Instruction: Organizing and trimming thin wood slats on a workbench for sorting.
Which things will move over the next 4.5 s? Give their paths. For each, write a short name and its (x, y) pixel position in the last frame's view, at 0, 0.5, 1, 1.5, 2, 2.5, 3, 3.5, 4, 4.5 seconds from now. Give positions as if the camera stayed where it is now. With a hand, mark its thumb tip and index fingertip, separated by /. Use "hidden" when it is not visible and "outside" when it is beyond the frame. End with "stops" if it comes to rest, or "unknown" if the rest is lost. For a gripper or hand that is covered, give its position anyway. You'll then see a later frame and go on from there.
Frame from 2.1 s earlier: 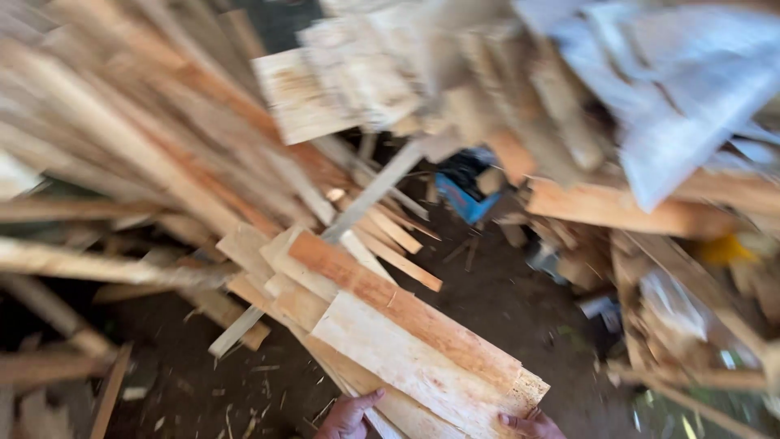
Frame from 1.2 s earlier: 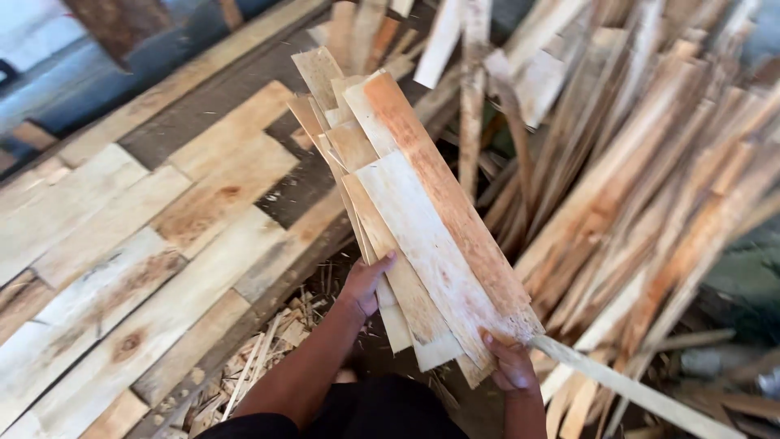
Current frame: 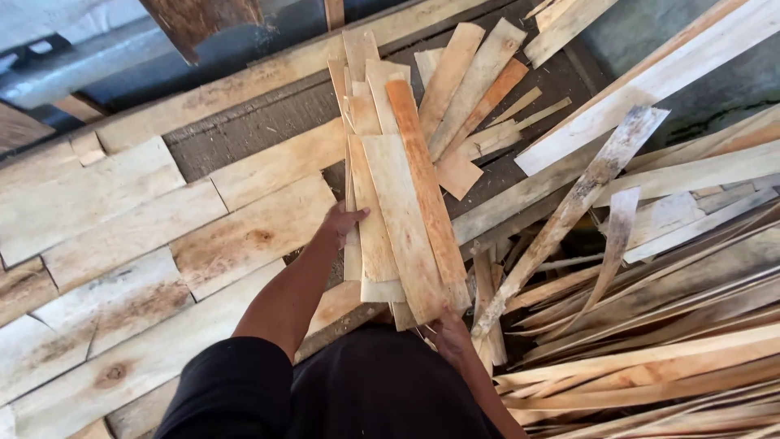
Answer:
bundle of thin wood slats: (392, 189) (398, 188) (401, 191) (397, 191) (402, 186) (386, 170) stops
narrow orange slat: (427, 183) (433, 174) (496, 162) stops
stack of wide veneer sheets: hidden hidden hidden hidden hidden (405, 189) (345, 215) (364, 208) (346, 201) (310, 206)
left hand: (370, 212)/(366, 205) (365, 223)/(350, 211) (377, 246)/(362, 232) (391, 238)/(383, 230) (386, 231)/(383, 216) (362, 231)/(367, 227) (329, 242)/(327, 239) (348, 236)/(343, 232) (341, 232)/(330, 222) (313, 243)/(302, 235)
right hand: (444, 305)/(435, 302) (440, 260)/(470, 231) (468, 238)/(495, 216) (411, 257)/(458, 223) (466, 250)/(480, 231) (446, 235)/(448, 201) (421, 233)/(444, 206) (469, 220)/(480, 196) (386, 224)/(397, 201) (382, 205)/(418, 168)

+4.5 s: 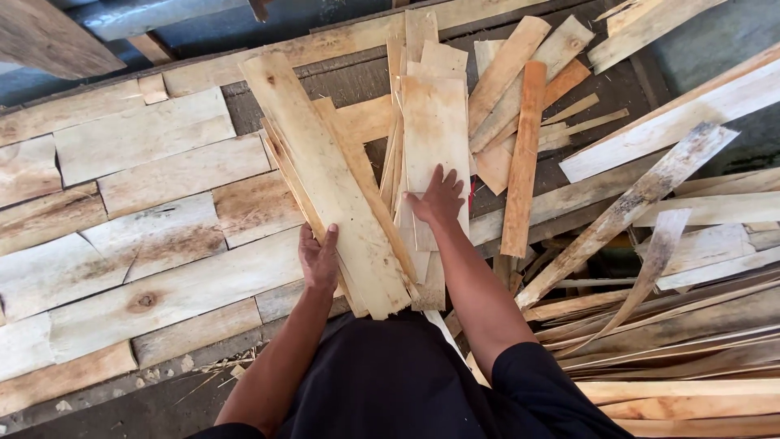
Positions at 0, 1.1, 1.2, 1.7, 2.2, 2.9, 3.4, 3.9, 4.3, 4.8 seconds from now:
stack of wide veneer sheets: (335, 189) (376, 197) (368, 197) (340, 204) (346, 201) (340, 197) (329, 201) (345, 190) (304, 197) (138, 260)
left hand: (334, 226)/(324, 217) (349, 214)/(350, 203) (362, 219)/(347, 205) (339, 227)/(322, 213) (341, 224)/(326, 209) (337, 229)/(318, 213) (325, 230)/(306, 215) (344, 230)/(323, 212) (301, 242)/(283, 223) (136, 305)/(117, 286)
right hand: (404, 197)/(443, 165) (416, 225)/(420, 186) (414, 219)/(416, 189) (402, 216)/(436, 183) (468, 204)/(482, 177) (411, 225)/(433, 202) (443, 227)/(456, 205) (387, 243)/(394, 205) (362, 247)/(368, 217) (393, 262)/(399, 239)

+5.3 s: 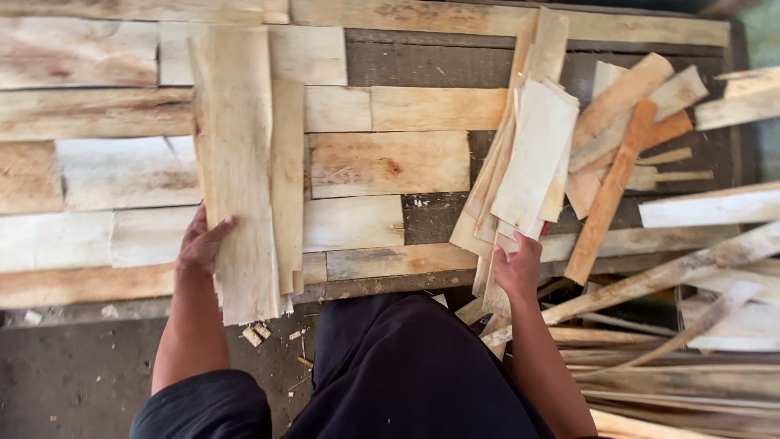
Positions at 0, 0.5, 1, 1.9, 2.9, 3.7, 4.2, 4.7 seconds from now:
stack of wide veneer sheets: (246, 177) (249, 168) (271, 152) stops
short wide pale veneer sheet: hidden hidden hidden (545, 147) (435, 107) (307, 173) stops
short cream slat: hidden hidden hidden hidden (526, 157) (526, 157) (584, 145) (547, 143)
white veneer slat: (535, 156) (531, 157) (538, 156) (592, 147) (603, 147) (559, 151) (595, 147) (647, 156)
left hand: (233, 220)/(222, 196) (231, 221)/(211, 212) (238, 199)/(210, 196) (507, 192)/(494, 176) (370, 180)/(374, 180) (260, 236)/(248, 241) (525, 209)/(514, 203) (507, 192)/(510, 189)
right hand: (499, 248)/(516, 232) (497, 207)/(541, 199) (497, 211)/(538, 197) (559, 222)/(571, 194) (556, 216)/(579, 191) (510, 231)/(533, 205) (563, 224)/(574, 213) (578, 237)/(600, 212)

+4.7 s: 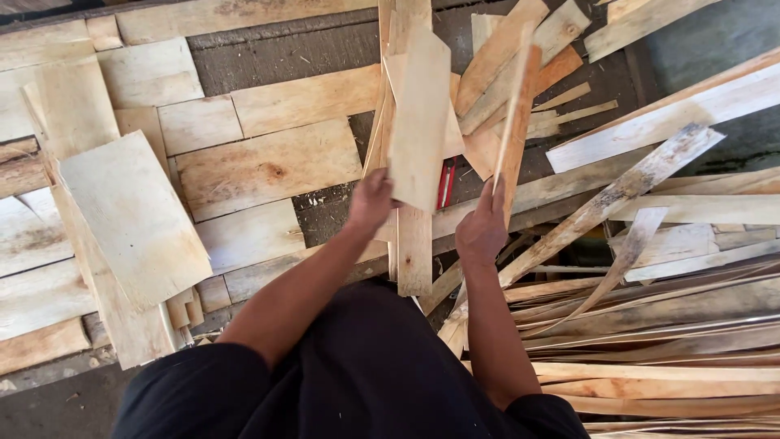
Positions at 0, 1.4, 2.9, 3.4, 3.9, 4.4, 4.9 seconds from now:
bundle of thin wood slats: (405, 152) (405, 152) (405, 152) (394, 154) (398, 152) (464, 149) (464, 131)
short cream slat: (418, 119) (162, 210) stops
white veneer slat: (512, 110) (106, 180) stops
short tan veneer sheet: hidden (404, 127) (117, 261) stops
left hand: (387, 182)/(395, 177) (290, 248)/(290, 238) (345, 218)/(337, 211) (369, 202)/(355, 202) (385, 206)/(365, 201) (423, 225)/(418, 222) (387, 210)/(387, 191)
right hand: (475, 210)/(486, 179) (446, 186)/(439, 186) (431, 225)/(441, 221) (409, 222)/(419, 214) (411, 208)/(422, 209) (451, 218)/(454, 215) (439, 196)/(457, 171)

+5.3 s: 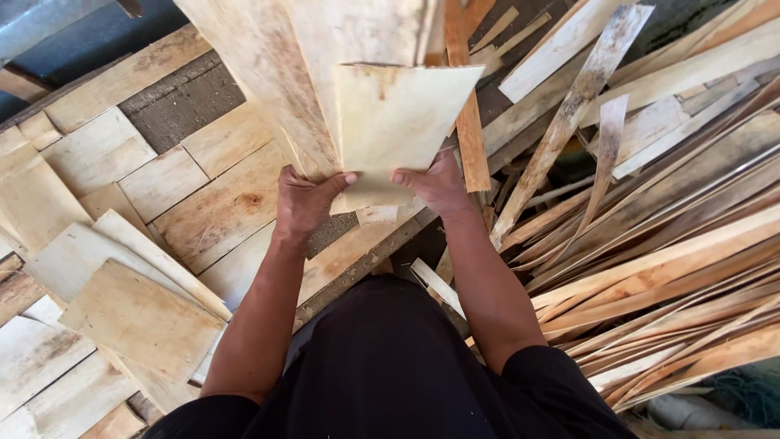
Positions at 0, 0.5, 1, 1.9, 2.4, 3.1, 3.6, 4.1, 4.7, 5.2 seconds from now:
bundle of thin wood slats: (360, 98) (368, 92) (360, 103) (206, 188) (323, 134) (416, 87) (454, 80) (528, 57) (521, 57) (480, 62)
narrow orange slat: (467, 104) (467, 104) (467, 104) (470, 80) (448, 34) (478, 31) stops
long mottled bark slat: (570, 122) (570, 122) (570, 122) (570, 122) (570, 122) (611, 140) (677, 198) (732, 247) outside (526, 200)
left hand: (353, 176)/(348, 159) (350, 182)/(346, 169) (365, 201)/(357, 171) (223, 221)/(164, 202) (308, 174)/(259, 149) (385, 131)/(337, 94) (412, 122)/(377, 85) (470, 103)/(444, 60) (465, 103)/(441, 66) (432, 85)/(393, 41)
right hand: (391, 172)/(397, 143) (395, 176)/(398, 153) (385, 201)/(387, 172) (461, 170)/(489, 138) (455, 124)/(498, 89) (626, 110)/(632, 107) unknown

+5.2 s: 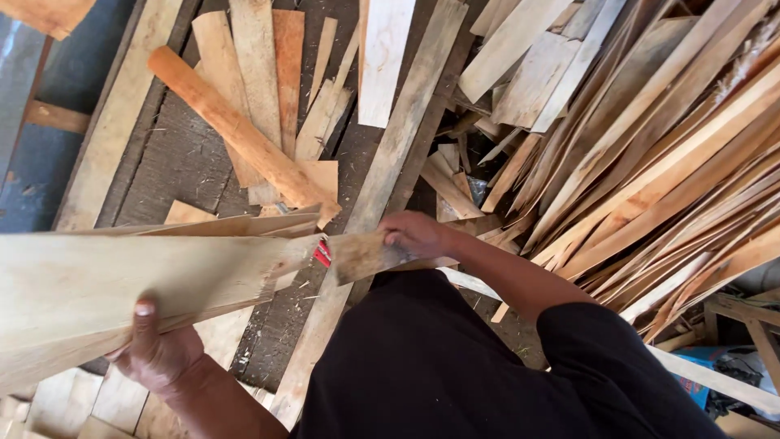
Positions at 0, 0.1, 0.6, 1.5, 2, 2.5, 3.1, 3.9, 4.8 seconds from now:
bundle of thin wood slats: (140, 290) (127, 309) (119, 338) (131, 338) (129, 335) (113, 347) (116, 356) (162, 301) (152, 278)
long mottled bark slat: (396, 248) (385, 257) (390, 273) (393, 234) (467, 142) (306, 206) (384, 258) (655, 150) (660, 120)
curved thin veneer strip: (428, 265) (428, 265) (428, 265) (428, 265) (428, 265) (428, 265) (499, 227) (558, 195) hidden
left hand: (150, 303)/(95, 290) (128, 323)/(70, 314) (111, 367)/(64, 356) (119, 363)/(77, 350) (111, 364)/(72, 349) (118, 364)/(68, 363) (117, 380)/(71, 379) (149, 330)/(112, 310) (133, 311)/(169, 283)
right hand: (388, 237)/(384, 235) (382, 256)/(381, 249) (425, 272)/(410, 265) (409, 245)/(404, 243) (442, 210)/(421, 103) (389, 254)/(393, 228) (404, 270)/(399, 263) outside (684, 92)/(729, 87)

